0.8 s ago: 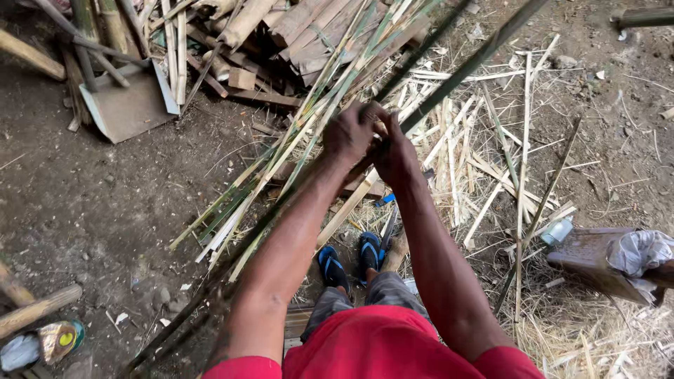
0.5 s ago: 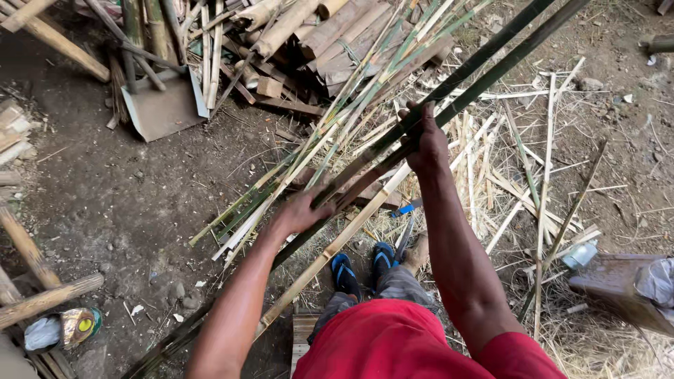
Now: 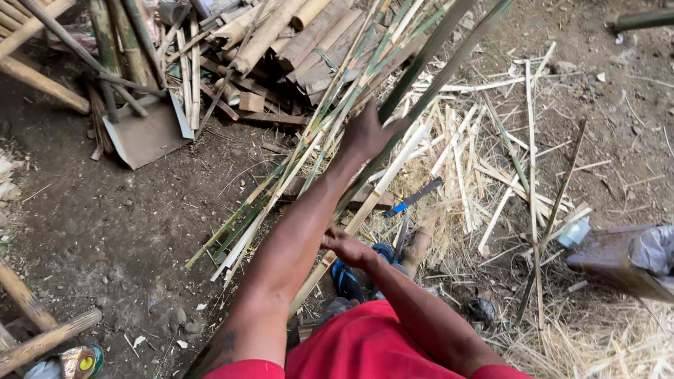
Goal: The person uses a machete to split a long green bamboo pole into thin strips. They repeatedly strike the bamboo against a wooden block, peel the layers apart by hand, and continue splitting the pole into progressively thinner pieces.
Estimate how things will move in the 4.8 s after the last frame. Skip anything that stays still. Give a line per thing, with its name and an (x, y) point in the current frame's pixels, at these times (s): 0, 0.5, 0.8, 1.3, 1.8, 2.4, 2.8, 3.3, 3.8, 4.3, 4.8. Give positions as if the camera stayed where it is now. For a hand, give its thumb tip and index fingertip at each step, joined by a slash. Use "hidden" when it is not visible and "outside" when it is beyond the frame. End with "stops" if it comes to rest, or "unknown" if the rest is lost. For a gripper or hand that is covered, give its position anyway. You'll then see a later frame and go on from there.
long green bamboo strip: (385, 109) (388, 118) (352, 126) (273, 110) (344, 157) (401, 171) (442, 175) (357, 182) (370, 61) (394, 118) (336, 182)
long green bamboo strip: (400, 132) (398, 130) (383, 128) (471, 163) (398, 181) (409, 172) (443, 183) (379, 192) (380, 69) (399, 125) (340, 186)
left hand: (403, 127)/(379, 116) (351, 175)/(338, 167) (361, 140)/(345, 145) (264, 108)/(266, 127) (343, 157)/(332, 174) (372, 215)/(367, 176) (365, 212)/(376, 191) (349, 188)/(352, 185) (392, 159)/(381, 131) (399, 205)/(371, 180) (312, 252)/(296, 235)
right hand: (332, 222)/(321, 208) (427, 98)/(416, 95) (379, 128)/(368, 139) (449, 166)/(449, 179) (381, 179)/(380, 195) (383, 189)/(369, 183) (442, 193)/(443, 155) (438, 206)/(440, 202) (405, 144)/(415, 149) (382, 89)/(390, 92) (343, 142)/(354, 135)

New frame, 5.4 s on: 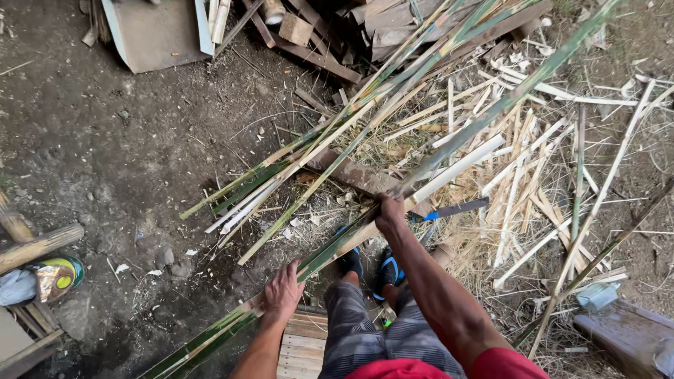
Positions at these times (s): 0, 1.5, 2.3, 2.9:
long green bamboo strip: (369, 216) (401, 198) (538, 203) (513, 197)
long green bamboo strip: (372, 221) (407, 204) (540, 218) (567, 263)
left hand: (303, 281)/(293, 259) (379, 203)/(375, 193) (524, 216)/(495, 215) (533, 207)/(490, 212)
right hand: (378, 190)/(386, 188) (392, 212)/(390, 199) (521, 226)/(510, 222) (556, 243)/(548, 267)

